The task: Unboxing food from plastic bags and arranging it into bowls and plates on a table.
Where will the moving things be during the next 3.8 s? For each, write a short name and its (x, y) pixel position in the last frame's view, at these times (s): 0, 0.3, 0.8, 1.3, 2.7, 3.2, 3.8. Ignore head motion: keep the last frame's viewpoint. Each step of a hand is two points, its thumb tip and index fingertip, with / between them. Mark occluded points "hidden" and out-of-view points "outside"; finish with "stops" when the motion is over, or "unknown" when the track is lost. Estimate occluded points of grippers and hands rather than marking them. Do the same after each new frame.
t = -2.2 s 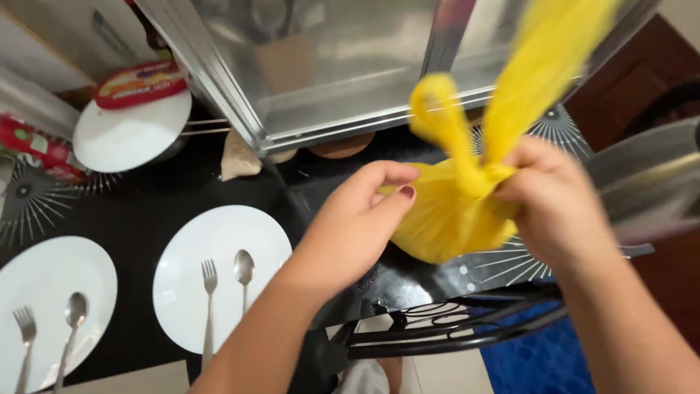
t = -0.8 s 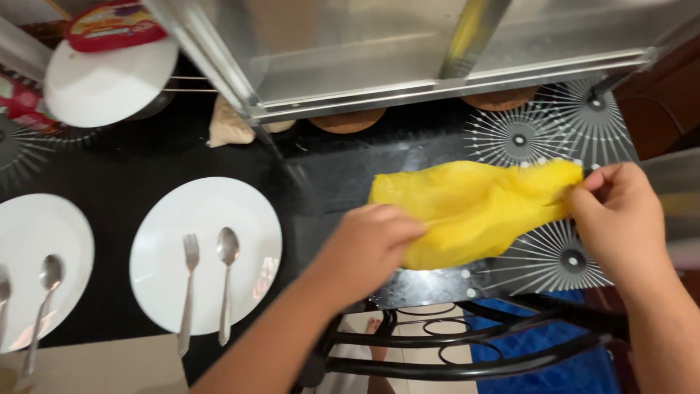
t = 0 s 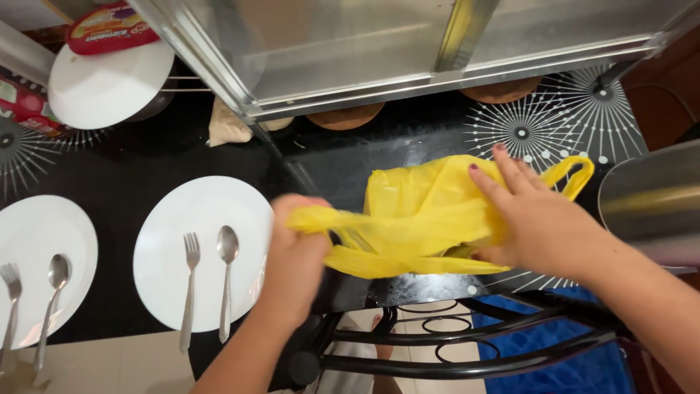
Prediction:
yellow plastic bag: (432, 217) (435, 194) (419, 202) (435, 211) (479, 229) (482, 234) hidden
clear packet of white rice: hidden hidden (454, 222) (454, 222) (551, 230) (566, 268) outside
left hand: (327, 235)/(329, 206) (455, 266)/(471, 250) (361, 229)/(364, 183) (381, 239)/(385, 219) (408, 271)/(422, 259) (416, 304)/(416, 279) outside
right hand: (480, 238)/(471, 181) (481, 216)/(487, 189) (485, 245)/(445, 177) (516, 233)/(504, 168) (613, 182)/(602, 193) (521, 234)/(519, 209) outside

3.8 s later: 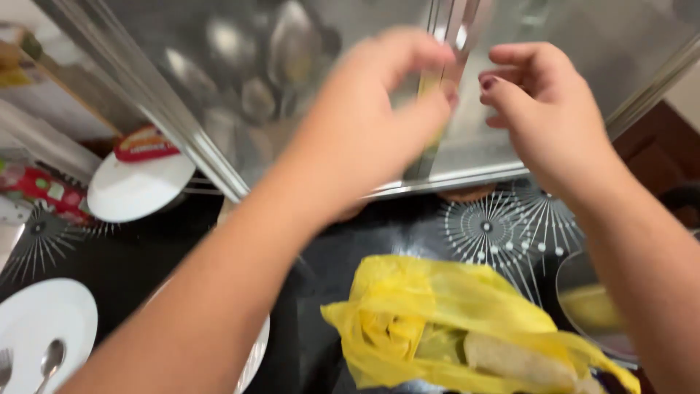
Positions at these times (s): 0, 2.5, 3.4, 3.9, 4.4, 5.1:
large white bowl: hidden outside outside outside (469, 8) (460, 169)
left hand: (448, 108)/(445, 72) (365, 234)/(270, 146) (280, 242)/(300, 214) (358, 192)/(356, 158) (441, 101)/(371, 2) (448, 187)/(465, 112)
right hand: (490, 88)/(490, 62) (448, 35)/(440, 28) (446, 60)/(451, 56) outside outside (648, 258)/(530, 199)

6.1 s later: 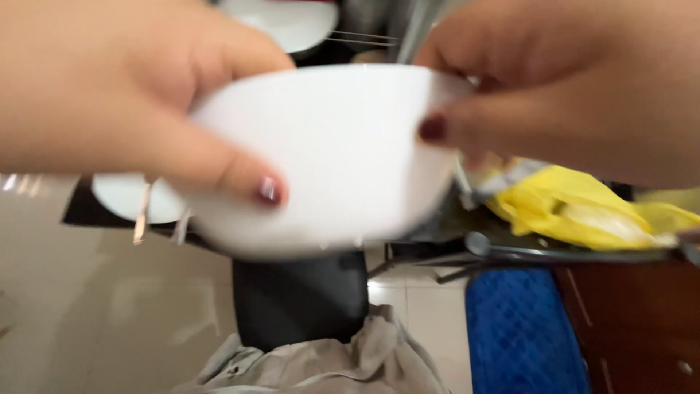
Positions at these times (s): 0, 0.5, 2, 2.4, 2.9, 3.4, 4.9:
large white bowl: (323, 159) (231, 79) (173, 46) (173, 38) (177, 31) (169, 41) (169, 41)
white plate with fork and spoon: (137, 197) (137, 197) (161, 167) (162, 165) (168, 170) (177, 166) (144, 152)
left hand: (261, 212)/(297, 147) (129, 95)/(109, 65) (80, 185)/(83, 166) (77, 185)/(82, 167) (81, 183)/(82, 168) (94, 170)/(82, 160) (146, 102)/(140, 75)
right hand: (425, 131)/(437, 130) (288, 98)/(294, 88) (209, 88)/(215, 86) (206, 83)/(212, 81) (209, 79)/(215, 76) (251, 36)/(269, 54) (316, 70)/(310, 77)

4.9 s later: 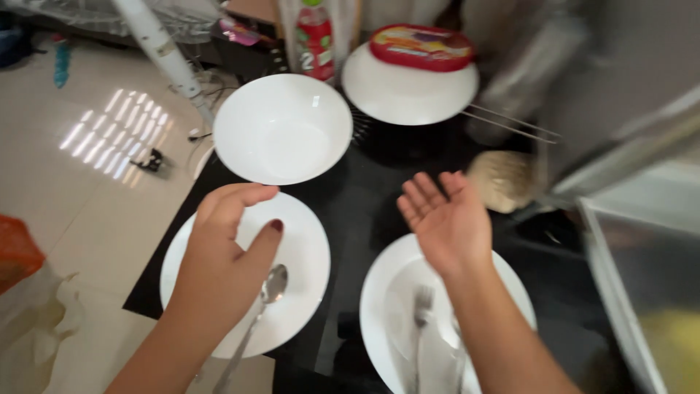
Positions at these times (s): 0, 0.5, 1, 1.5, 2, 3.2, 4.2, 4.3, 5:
left hand: (275, 226)/(273, 191) outside unknown
right hand: (459, 176)/(437, 172) outside unknown

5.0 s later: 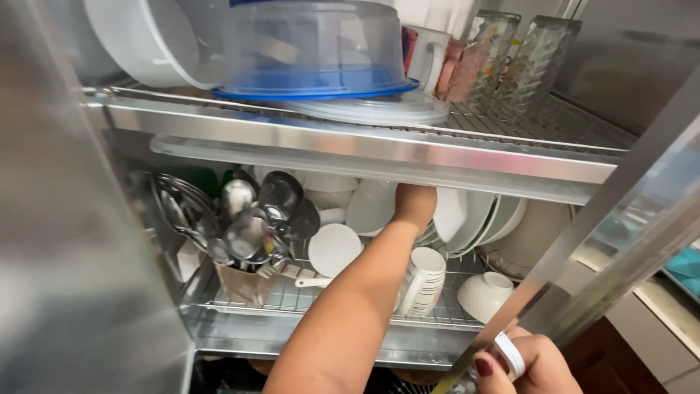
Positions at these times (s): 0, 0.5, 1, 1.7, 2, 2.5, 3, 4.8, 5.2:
white bowl: (448, 211) (441, 211) (367, 363) outside outside outside outside hidden hidden
left-hinged cabinet door: (71, 241) (71, 241) (71, 241) (71, 241) (71, 241) (87, 333) (286, 280) hidden (188, 334)
right-hinged cabinet door: (612, 252) outside outside outside outside stops
white plastic rice paddle: (314, 282) (314, 282) (314, 282) (314, 282) (314, 282) (314, 282) (314, 282) (314, 282) (374, 323)
left hand: (429, 176)/(430, 169) (395, 195)/(401, 195) (295, 370)/(317, 354) outside outside outside outside unknown
right hand: (487, 355)/(504, 364) (503, 315)/(512, 319) (480, 311)/(498, 326) (466, 299)/(478, 300) (426, 344)/(436, 333) outside unknown

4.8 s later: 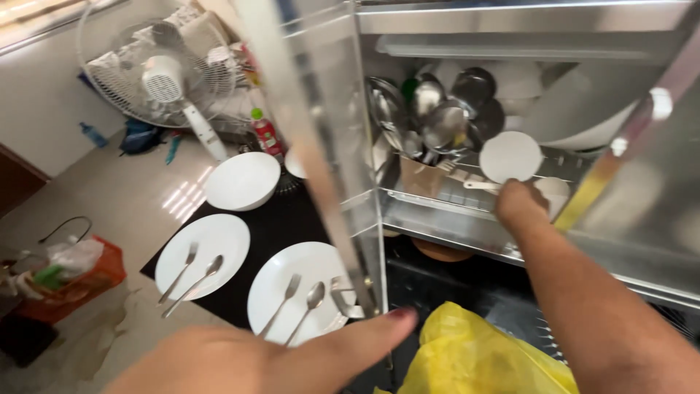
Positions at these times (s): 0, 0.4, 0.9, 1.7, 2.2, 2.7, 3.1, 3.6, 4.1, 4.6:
white bowl: hidden hidden (399, 380) (380, 390) (383, 388) outside outside outside (479, 331) (535, 256)
left-hinged cabinet door: hidden (343, 156) (328, 157) (310, 158) (320, 157) (326, 154) (326, 152) (363, 159) (406, 108) (433, 102)
white plastic rice paddle: (492, 188) (512, 198) (501, 188) (490, 140) (515, 125) (552, 130) (554, 148) (667, 160) outside outside
metal serving spoon: hidden hidden hidden hidden (481, 142) (497, 139) (498, 146) (643, 103) outside outside
right hand: (507, 200)/(510, 195) (511, 200)/(514, 191) (520, 195)/(517, 192) (474, 175)/(497, 154) (501, 148)/(512, 149) (521, 141)/(526, 145) (529, 148)/(533, 148) outside outside outside

